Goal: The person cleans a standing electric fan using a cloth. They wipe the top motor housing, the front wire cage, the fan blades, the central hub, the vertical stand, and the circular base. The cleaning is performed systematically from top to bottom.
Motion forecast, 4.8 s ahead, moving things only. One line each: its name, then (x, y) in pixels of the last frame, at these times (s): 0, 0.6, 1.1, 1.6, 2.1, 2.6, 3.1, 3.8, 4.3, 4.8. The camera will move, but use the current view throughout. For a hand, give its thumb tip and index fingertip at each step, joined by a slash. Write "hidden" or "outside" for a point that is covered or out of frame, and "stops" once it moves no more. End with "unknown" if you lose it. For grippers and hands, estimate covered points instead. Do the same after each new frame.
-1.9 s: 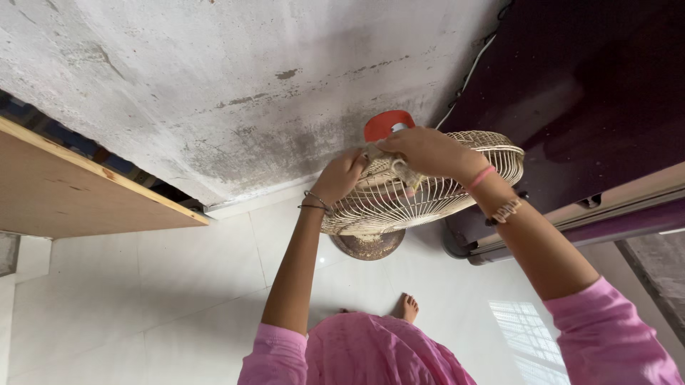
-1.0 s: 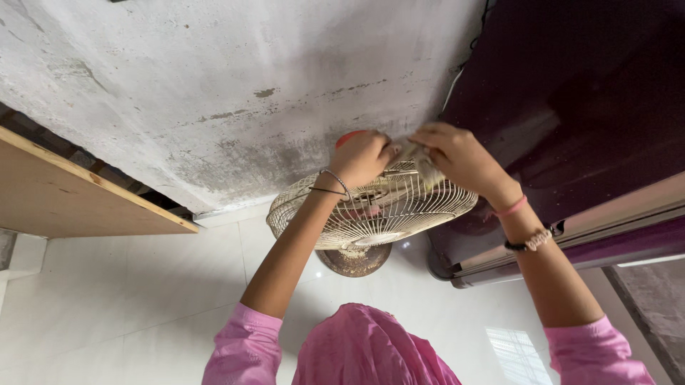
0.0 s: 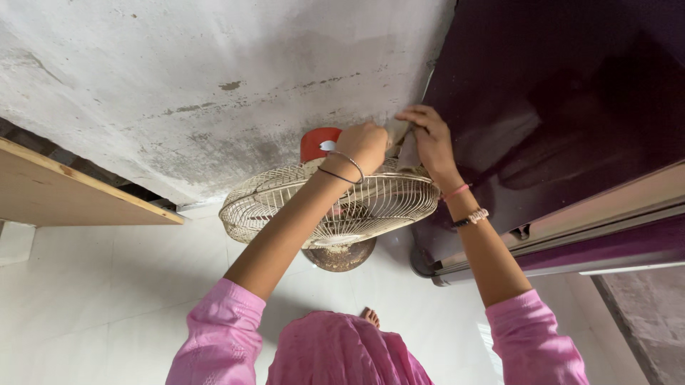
grey-beige cleaning cloth: (405, 148) (398, 160) (424, 166) (429, 177) (432, 175) (416, 173) (410, 154) (337, 165) (303, 166) (317, 161)
left hand: (379, 146)/(376, 145) (376, 159)/(372, 161) (410, 161)/(413, 168) (420, 168)/(413, 168) (415, 165)/(410, 168) (389, 171)/(388, 172) (375, 146)/(374, 147) (319, 163)/(322, 163) (249, 168)/(256, 163) (269, 174)/(274, 174)
right hand: (416, 127)/(398, 115) (408, 157)/(398, 148) (434, 169)/(424, 158) (429, 178)/(425, 179) (437, 176)/(424, 168) (433, 181)/(414, 165) (433, 151)/(416, 139) (348, 157)/(339, 152) (268, 189)/(261, 169) (290, 164)/(289, 167)

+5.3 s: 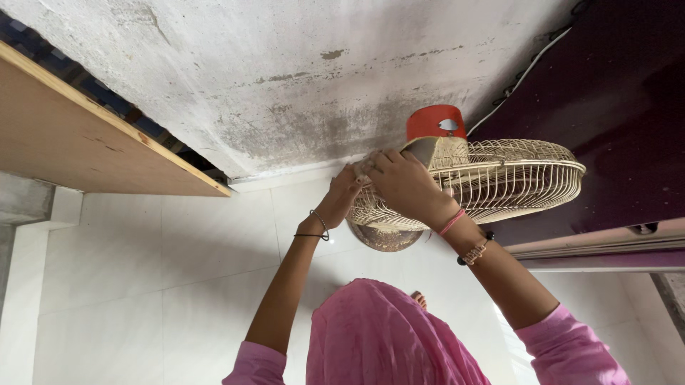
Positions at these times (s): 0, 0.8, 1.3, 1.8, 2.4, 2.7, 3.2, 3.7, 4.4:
grey-beige cleaning cloth: (391, 163) (362, 167) (383, 176) (372, 178) (386, 168) (395, 162) (417, 126) (477, 139) (554, 138)
left hand: (360, 179)/(366, 168) (333, 174)/(346, 167) (367, 180)/(370, 179) (355, 195)/(360, 184) (373, 175)/(387, 166) (394, 171)/(392, 159) (405, 129)/(395, 135) (484, 146)/(452, 149) (566, 171)/(531, 133)
right hand: (373, 189)/(369, 170) (343, 195)/(342, 178) (360, 183)/(366, 181) (356, 207)/(362, 186) (397, 179)/(394, 157) (403, 175)/(404, 157) (427, 131)/(423, 116) (493, 138)/(481, 132) (557, 152)/(555, 131)

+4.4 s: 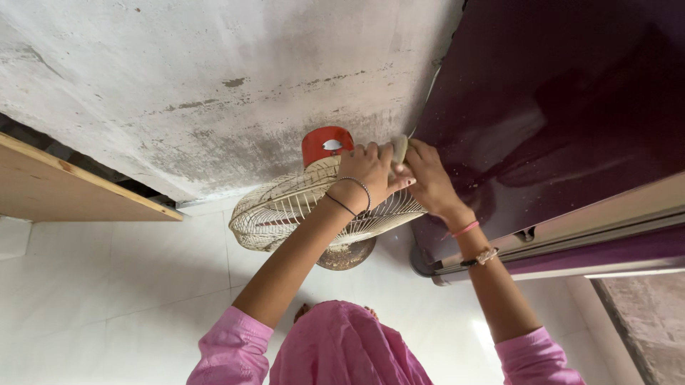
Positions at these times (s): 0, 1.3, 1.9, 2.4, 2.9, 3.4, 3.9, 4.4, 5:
grey-beige cleaning cloth: (399, 153) (433, 164) (430, 155) (423, 173) (424, 198) (379, 194) (363, 223) (314, 205) (289, 203)
left hand: (412, 182)/(386, 149) (424, 169)/(420, 154) (419, 156)/(417, 142) (408, 195)/(418, 173) (405, 218)/(415, 200) (354, 216)/(365, 203) (341, 235)/(352, 228) (290, 231)/(297, 217) (264, 225)/(270, 210)
right hand: (400, 166)/(398, 146) (435, 168)/(427, 159) (422, 149)/(415, 147) (427, 192)/(427, 175) (424, 220)/(425, 209) (387, 204)/(381, 179) (379, 233)/(376, 219) (316, 221)/(305, 206) (302, 223)/(282, 210)

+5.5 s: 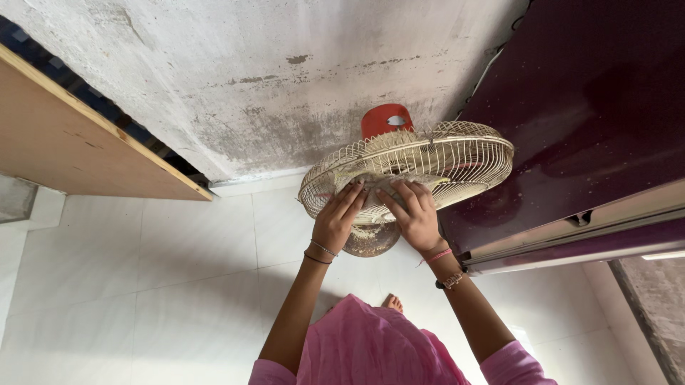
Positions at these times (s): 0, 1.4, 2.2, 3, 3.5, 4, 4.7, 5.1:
grey-beige cleaning cloth: (375, 188) (466, 156) (515, 142) (519, 154) (518, 163) (499, 159) (425, 160) (404, 179)
left hand: (354, 206)/(365, 191) (444, 181)/(459, 163) (502, 162)/(513, 142) (511, 173)/(522, 157) (511, 181)/(518, 171) (486, 179)/(496, 156) (393, 182)/(403, 168) (381, 191)/(387, 179)
right hand: (396, 204)/(380, 190) (480, 172)/(477, 158) (521, 165)/(525, 146) (514, 173)/(523, 161) (510, 186)/(522, 178) (499, 183)/(510, 167) (450, 179)/(437, 158) (436, 193)/(422, 177)

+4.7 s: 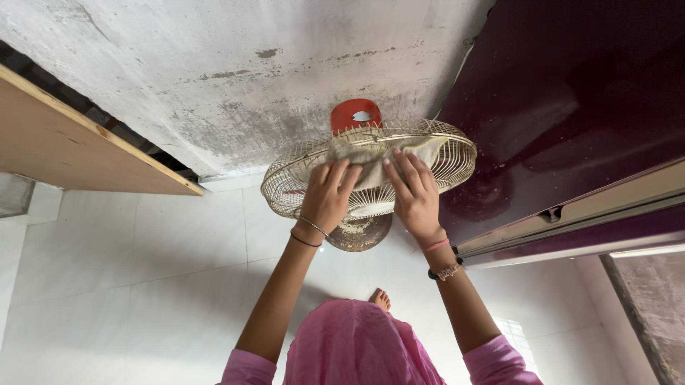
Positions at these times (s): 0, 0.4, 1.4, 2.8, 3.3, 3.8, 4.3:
grey-beige cleaning cloth: (377, 158) (358, 177) (308, 188) (312, 213) (312, 208) (335, 213) (346, 191)
left hand: (347, 180)/(356, 166) (339, 188)/(342, 177) (291, 205)/(289, 190) (309, 222)/(280, 203) (320, 211)/(283, 204) (346, 213)/(311, 210) (338, 212)/(336, 204)
right hand: (401, 177)/(386, 157) (388, 191)/(372, 175) (322, 203)/(307, 190) (321, 226)/(303, 216) (322, 223)/(306, 209) (357, 232)/(341, 220) (368, 208)/(350, 198)

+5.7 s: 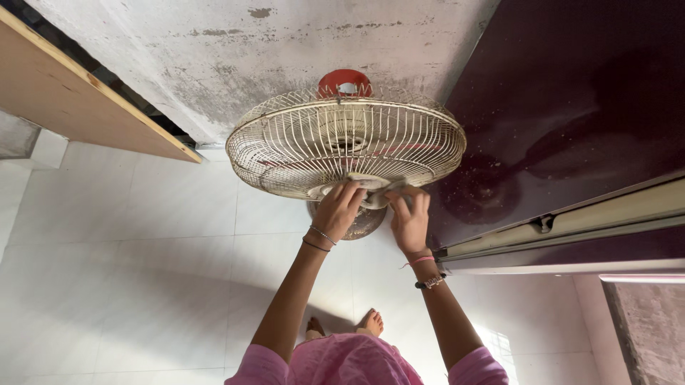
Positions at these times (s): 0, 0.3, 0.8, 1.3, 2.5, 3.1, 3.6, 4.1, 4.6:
grey-beige cleaning cloth: (377, 192) (428, 178) (367, 193) (322, 178) (331, 129) (336, 159) (336, 143) (340, 164) (329, 149)
left hand: (359, 198)/(362, 188) (415, 189)/(416, 180) (353, 194)/(349, 195) (302, 191)/(306, 182) (317, 143)/(313, 135) (320, 166)/(322, 154) (315, 139)/(320, 131) (316, 162)/(329, 157) (321, 158)/(314, 140)
right hand: (399, 205)/(390, 194) (434, 197)/(433, 182) (380, 206)/(374, 193) (346, 189)/(326, 173) (364, 139)/(344, 129) (361, 178)/(344, 168) (363, 166)/(347, 161) (361, 183)/(343, 174) (346, 171)/(337, 161)

